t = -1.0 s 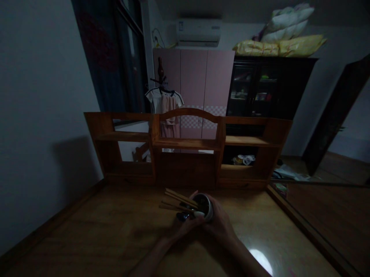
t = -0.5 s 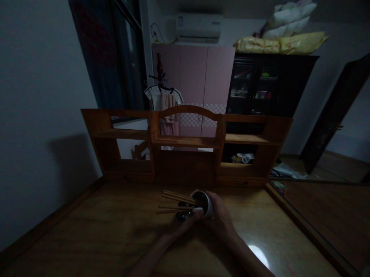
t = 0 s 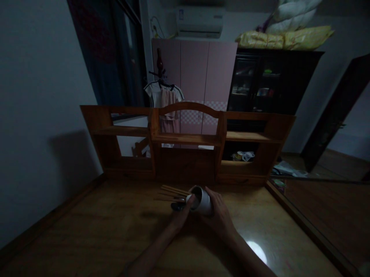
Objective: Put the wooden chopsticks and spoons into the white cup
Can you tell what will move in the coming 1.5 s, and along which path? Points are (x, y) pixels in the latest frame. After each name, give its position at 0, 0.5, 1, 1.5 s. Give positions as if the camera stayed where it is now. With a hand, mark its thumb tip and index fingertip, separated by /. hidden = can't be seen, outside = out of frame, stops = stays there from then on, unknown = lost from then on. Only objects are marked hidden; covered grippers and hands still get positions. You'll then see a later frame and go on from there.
white cup: (201, 201) (200, 205) (199, 205) (197, 207)
bunch of wooden chopsticks and spoons: (179, 199) (178, 193) (178, 193) (173, 194)
left hand: (192, 196)/(195, 195) (191, 196)/(195, 187) (193, 197)/(196, 190) (185, 191)/(191, 189)
right hand: (205, 214)/(206, 189) (199, 218)/(204, 192) (200, 218)/(203, 193) (198, 221)/(200, 193)

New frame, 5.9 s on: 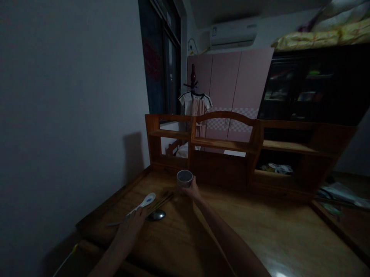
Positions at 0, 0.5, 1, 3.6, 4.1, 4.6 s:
bunch of wooden chopsticks and spoons: (148, 209) (147, 209) (148, 209) hidden hidden (225, 230)
left hand: (135, 219)/(145, 210) (132, 226)/(144, 211) (136, 220)/(140, 211) unknown
right hand: (180, 188)/(188, 177) (178, 186)/(187, 176) (182, 191)/(189, 178) (287, 207)/(282, 201) (284, 206)/(279, 202) (282, 206)/(277, 202)

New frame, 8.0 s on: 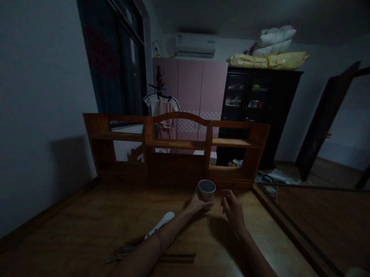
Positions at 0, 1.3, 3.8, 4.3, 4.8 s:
bunch of wooden chopsticks and spoons: (151, 238) (155, 229) (155, 239) stops
wooden chopstick: hidden hidden (151, 206) (167, 183) (192, 207)
wooden chopstick: hidden (179, 216) (183, 221) (208, 196) (194, 204)
left hand: (216, 204)/(207, 185) (174, 227)/(172, 218) (156, 188)/(156, 195) (166, 179)/(168, 176) (195, 199)/(196, 198)
right hand: (224, 198)/(221, 194) (196, 214)/(191, 210) (207, 212)/(200, 212) (223, 188)/(225, 187) (195, 181)/(200, 180)

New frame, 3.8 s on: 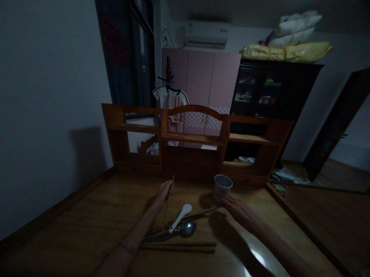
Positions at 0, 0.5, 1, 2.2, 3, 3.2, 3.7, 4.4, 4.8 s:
wooden chopstick: (169, 196) (190, 175) (214, 200) (218, 196) (235, 199) (237, 200) (239, 200) (237, 202) (234, 204)
wooden chopstick: (203, 212) (236, 189) (224, 197) (222, 195) (238, 199) (240, 200) (242, 201) (240, 203) (238, 205)
wooden chopstick: (180, 245) (180, 245) (180, 245) (180, 245) (180, 245) (180, 245) (180, 245) (209, 242) (211, 235)
left hand: (173, 180)/(173, 187) (189, 171)/(189, 168) (217, 192)/(217, 191) (223, 203)/(223, 200) (200, 215)/(201, 211) (200, 215)/(200, 211) (199, 213)/(201, 211) (203, 247)/(203, 239) (200, 239)/(202, 234)
right hand: (227, 206)/(219, 205) (253, 183)/(253, 182) (222, 174)/(226, 173) (222, 178)/(223, 181) (244, 178)/(245, 182) (245, 178)/(247, 183) (244, 179)/(246, 183) (239, 180)/(243, 186) (236, 183)/(241, 187)

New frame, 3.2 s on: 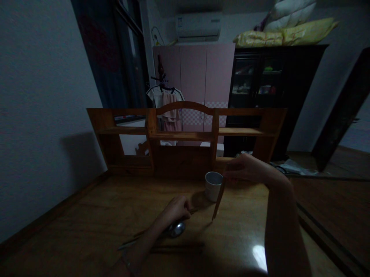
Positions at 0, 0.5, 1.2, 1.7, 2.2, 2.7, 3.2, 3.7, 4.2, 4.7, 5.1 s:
wooden chopstick: (218, 199) (219, 199) (216, 201) (214, 204) (212, 204) (205, 204) (207, 201) stops
wooden chopstick: (220, 199) (221, 200) (218, 202) (215, 205) (213, 204) (206, 204) (209, 201) stops
wooden chopstick: (179, 245) (179, 245) (195, 243) (197, 237) (195, 193) (201, 203) (203, 199) (202, 194) (204, 197) stops
left hand: (189, 215)/(190, 211) (188, 212)/(189, 210) (187, 249)/(189, 240) (184, 240)/(187, 236) (196, 179)/(202, 176) (206, 198)/(210, 193) (211, 203)/(214, 199) (213, 213)/(215, 211) (215, 216)/(216, 215) stops
right hand: (225, 175)/(230, 180) (225, 176)/(230, 180) (219, 178)/(225, 183) (216, 180)/(223, 185) (214, 181)/(220, 185) (208, 184)/(211, 186) (209, 181)/(211, 183) (209, 183)/(208, 181) (209, 188)/(207, 185) stops

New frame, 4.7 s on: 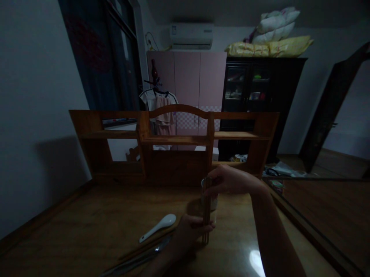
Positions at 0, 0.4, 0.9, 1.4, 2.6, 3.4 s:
wooden chopstick: (206, 212) (207, 211) (208, 210) (209, 211) (137, 171) (142, 186)
wooden chopstick: (208, 212) (209, 211) (210, 210) (211, 210) (140, 171) (144, 185)
wooden chopstick: (204, 212) (204, 211) (205, 210) (207, 211) (173, 255) (149, 275)
left hand: (213, 227)/(213, 226) (214, 227)/(214, 225) (214, 228)/(214, 227) (215, 230)/(214, 231) (156, 186)/(156, 177) (156, 205)/(156, 205)
right hand: (207, 196)/(205, 195) (207, 195)/(205, 194) (208, 193)/(207, 193) (206, 182)/(212, 187) (199, 239)/(198, 243) (179, 269)/(171, 273)

